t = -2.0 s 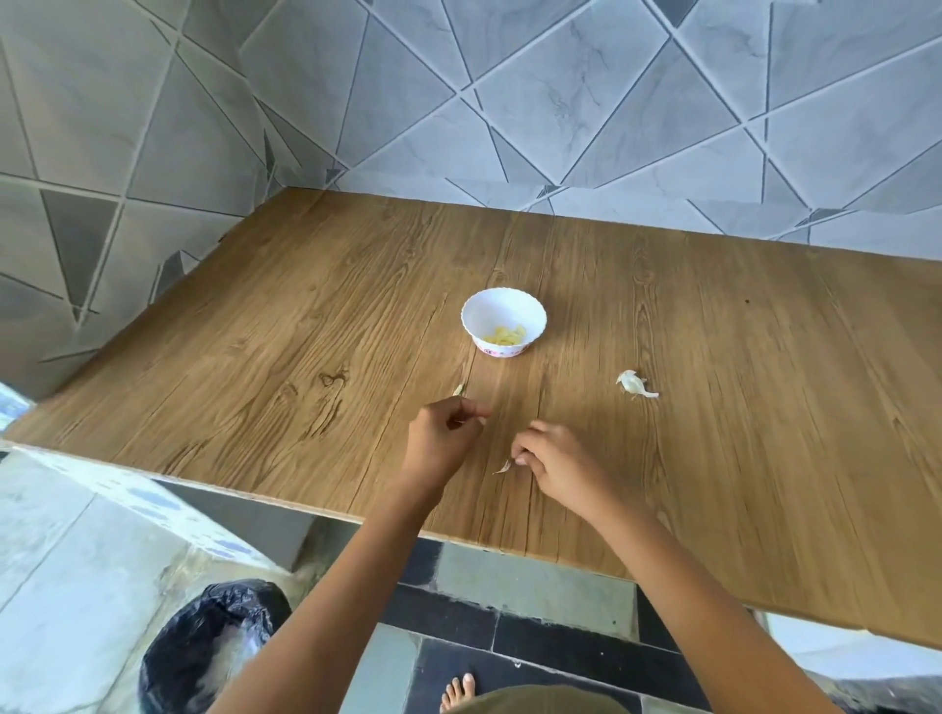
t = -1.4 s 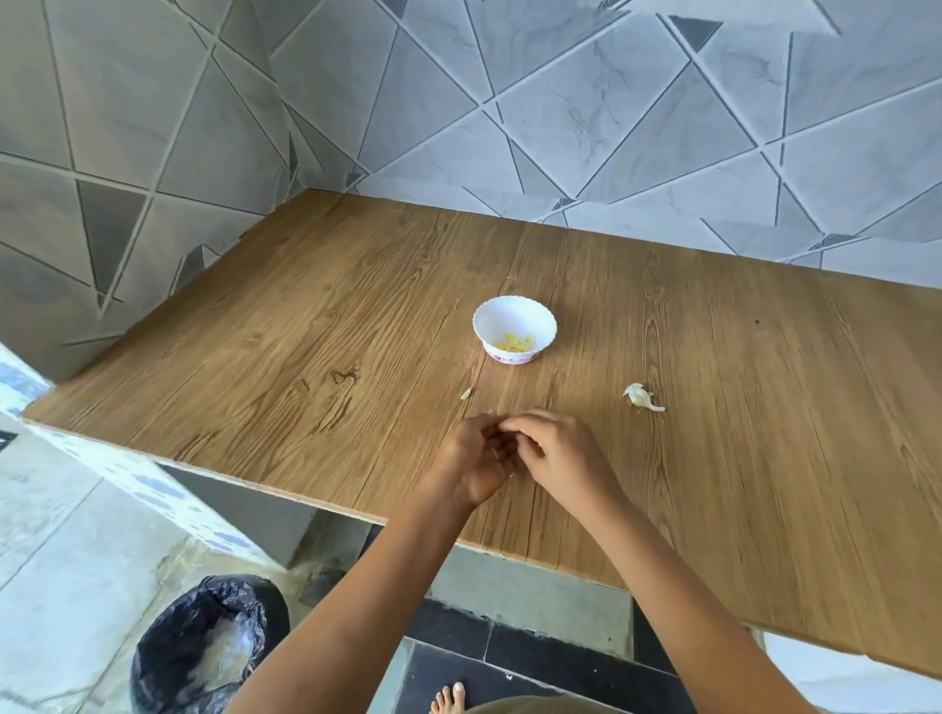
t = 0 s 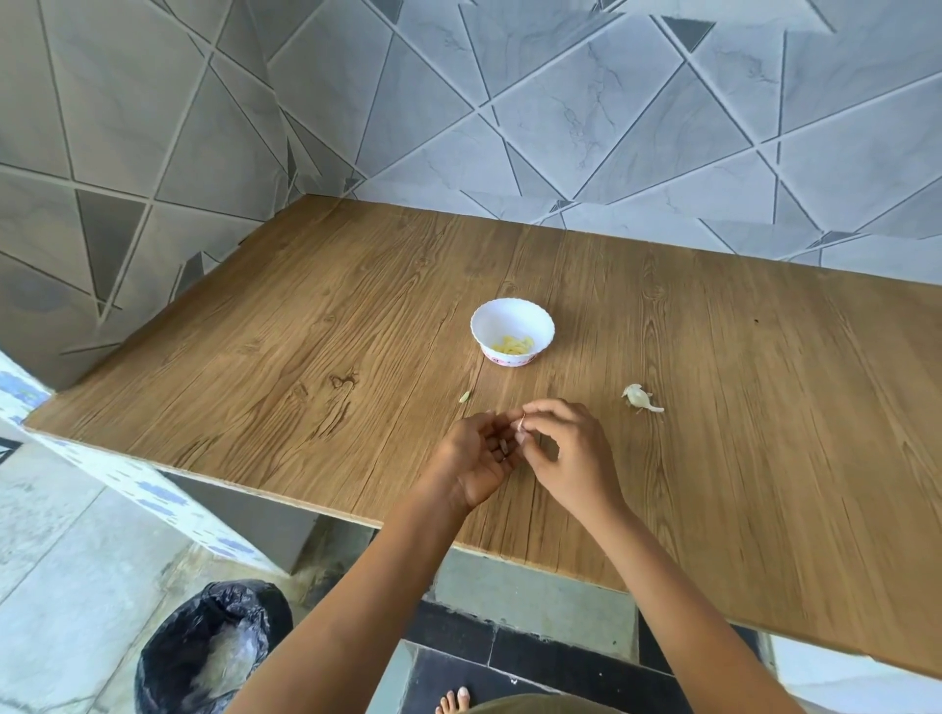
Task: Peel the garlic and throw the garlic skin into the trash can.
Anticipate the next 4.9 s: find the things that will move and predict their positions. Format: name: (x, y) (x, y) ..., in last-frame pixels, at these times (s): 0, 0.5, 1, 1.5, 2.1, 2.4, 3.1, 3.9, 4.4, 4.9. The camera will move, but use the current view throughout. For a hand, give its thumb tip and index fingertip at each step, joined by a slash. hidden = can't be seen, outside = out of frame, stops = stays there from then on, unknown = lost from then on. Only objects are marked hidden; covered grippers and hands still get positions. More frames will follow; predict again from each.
garlic skin scraps: (508, 442) (498, 450) (287, 546) outside (148, 684) hidden hidden hidden hidden hidden
left hand: (495, 418)/(525, 421) (492, 414)/(522, 414) (278, 512)/(295, 497) outside (147, 672)/(146, 664) (187, 664)/(201, 651) (160, 652)/(178, 636) (23, 534)/(48, 496) (436, 421)/(442, 394) (460, 392)/(459, 395)
right hand: (521, 437)/(516, 432) (529, 444)/(533, 413) (361, 499)/(357, 453) (75, 654)/(59, 608) (181, 631)/(179, 611) (228, 638)/(228, 621) (190, 655)/(191, 660) (132, 518)/(146, 466) (522, 451)/(536, 414) (566, 439)/(577, 414)

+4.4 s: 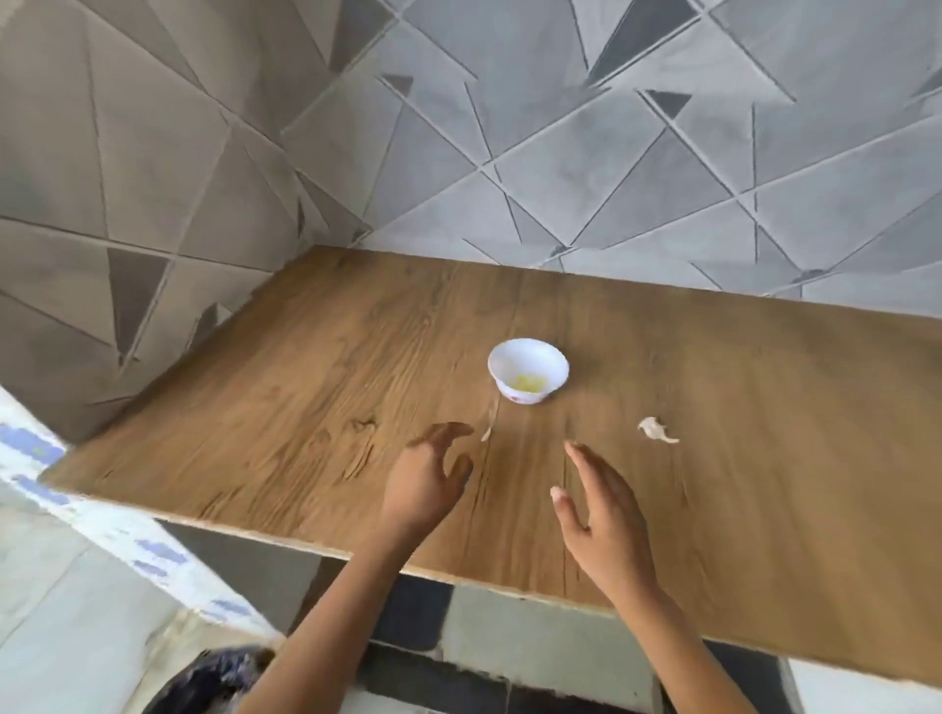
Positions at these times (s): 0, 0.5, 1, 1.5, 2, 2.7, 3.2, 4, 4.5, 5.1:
partial white garlic bulb: (655, 430) (655, 430) (655, 430) (655, 430) (655, 430) (678, 420) (670, 421) (653, 430) stops
small garlic clove: hidden hidden hidden hidden hidden hidden hidden (628, 415) (588, 449) (567, 480)
left hand: (466, 460)/(470, 433) (483, 430)/(481, 433) (525, 358)/(528, 367) (549, 350)/(556, 360) (633, 418)/(649, 408) (675, 415)/(673, 417) (670, 424)/(669, 420) (633, 417)/(632, 406) (588, 450)/(590, 446) (566, 475)/(571, 478)
right hand: (557, 486)/(565, 449) (593, 473)/(597, 448) (592, 470)/(596, 443) (595, 463)/(595, 449) (693, 453)/(697, 432) (686, 430)/(693, 411) (672, 423)/(669, 414) (650, 427)/(650, 420) (630, 463)/(629, 447) (611, 481)/(610, 477)

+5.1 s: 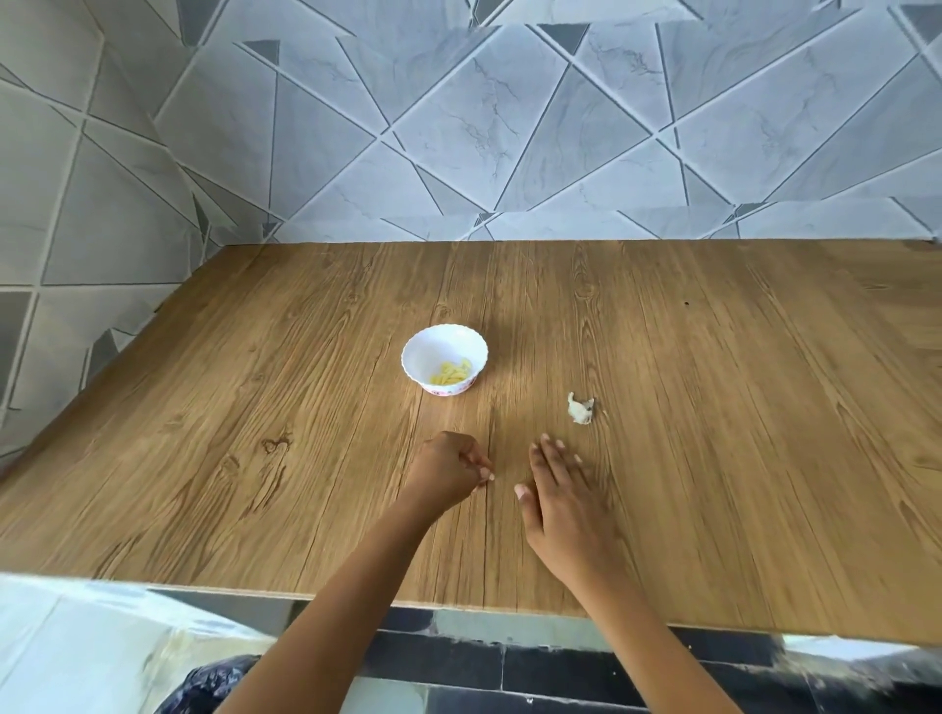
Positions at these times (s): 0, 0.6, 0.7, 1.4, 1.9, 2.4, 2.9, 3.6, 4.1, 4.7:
small garlic clove: (487, 476) (497, 467) (497, 468) (501, 468) (497, 460) (502, 462) (499, 463) (493, 468) stops
left hand: (486, 470)/(490, 472) (495, 466)/(496, 460) (496, 465)/(494, 464) (495, 469)/(499, 468) (494, 456)/(495, 445) (498, 460)/(500, 444) (494, 477)/(489, 456) (490, 475)/(487, 468) (489, 474)/(492, 463) (485, 473)/(492, 460)
right hand: (527, 472)/(538, 462) (501, 469)/(496, 465) (502, 468)/(497, 470) (503, 469)/(498, 475) (505, 459)/(501, 460) (505, 454)/(503, 470) (500, 467)/(509, 473) (501, 461)/(494, 467) (507, 459)/(503, 472) (505, 475)/(505, 474)

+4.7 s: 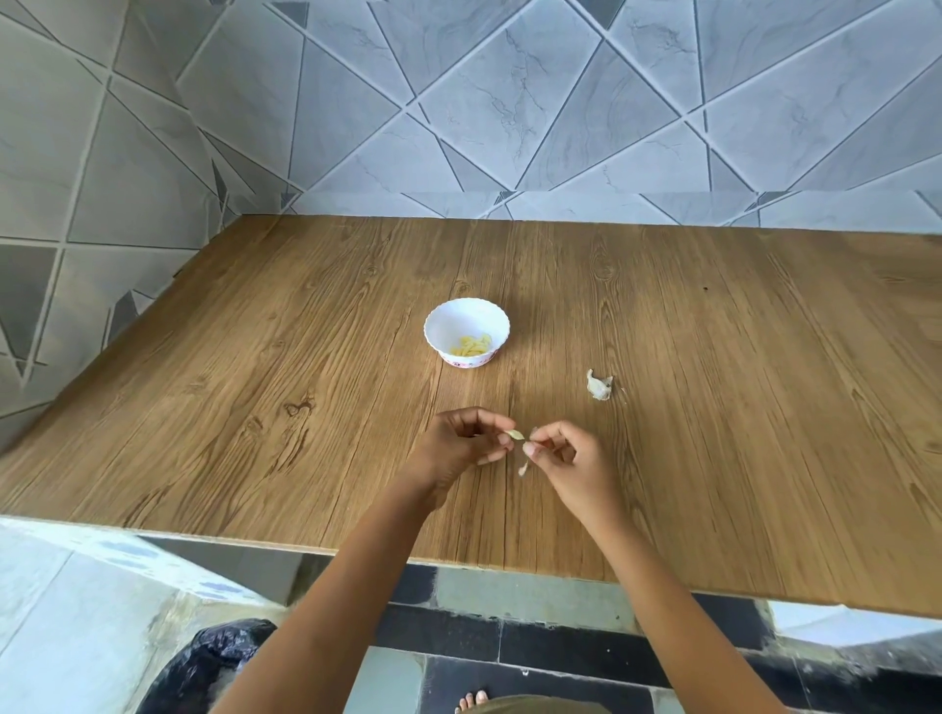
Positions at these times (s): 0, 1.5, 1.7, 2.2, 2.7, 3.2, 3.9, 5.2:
small garlic clove: (515, 434) (520, 434) (523, 435) (535, 439) (465, 405) (434, 397) stops
garlic skin scraps: (524, 467) (524, 467) (524, 467) (524, 467) (524, 467) (524, 467) (504, 478) (446, 442)
left hand: (508, 441)/(515, 428) (505, 415)/(521, 429) (500, 417)/(512, 428) (531, 441)/(536, 429) (451, 408)/(468, 403) (426, 404)/(436, 392) (478, 421)/(483, 412) (478, 413)/(498, 419)
right hand: (526, 445)/(526, 443) (525, 444)/(523, 431) (529, 445)/(528, 434) (538, 443)/(535, 433) (532, 454)/(538, 418) (518, 461)/(538, 416) (527, 483)/(506, 452) (501, 434)/(485, 423)

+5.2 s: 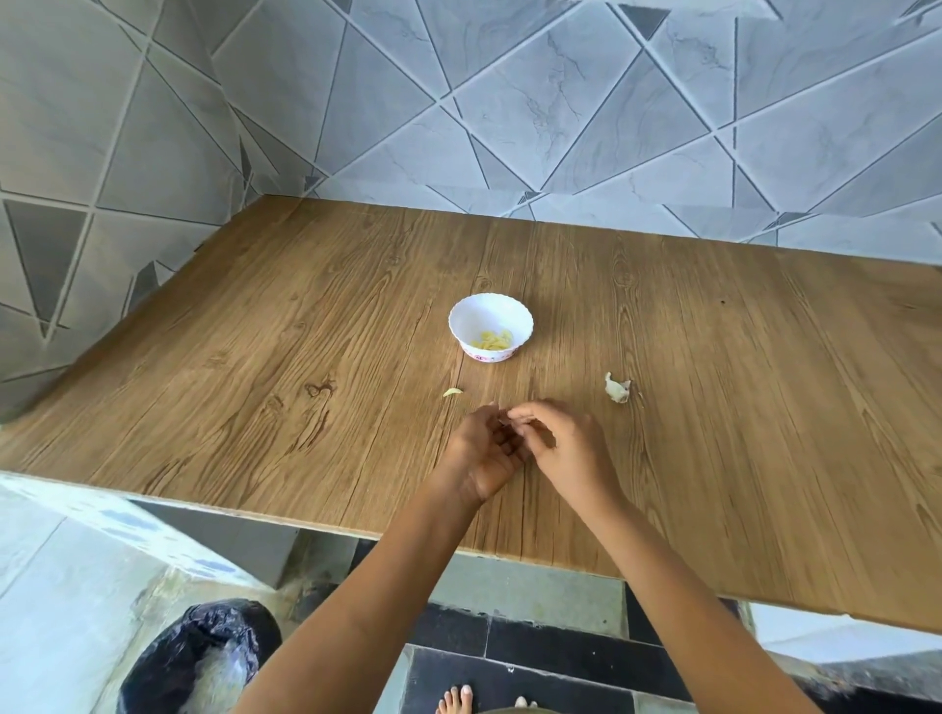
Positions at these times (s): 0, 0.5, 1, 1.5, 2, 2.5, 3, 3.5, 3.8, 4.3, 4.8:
garlic skin scraps: (508, 424) (491, 436) (489, 438) (500, 430) (496, 435) (280, 610) outside outside hidden hidden hidden
left hand: (500, 407)/(521, 413) (494, 409)/(515, 409) (492, 411)/(514, 409) (502, 406)/(530, 407) (484, 411)/(502, 409) (290, 502)/(302, 493) outside (40, 692)/(46, 679) (175, 690)/(173, 684) (149, 689)/(169, 682) (123, 695)/(143, 677)
right hand: (524, 428)/(510, 416) (548, 460)/(548, 440) (546, 441)/(542, 444) (515, 431)/(523, 429) (549, 445)/(554, 408) (364, 496)/(350, 457) (10, 676)/outside (65, 657)/(70, 639) (185, 660)/(178, 644) (160, 667)/(161, 649) (144, 702)/(156, 691)

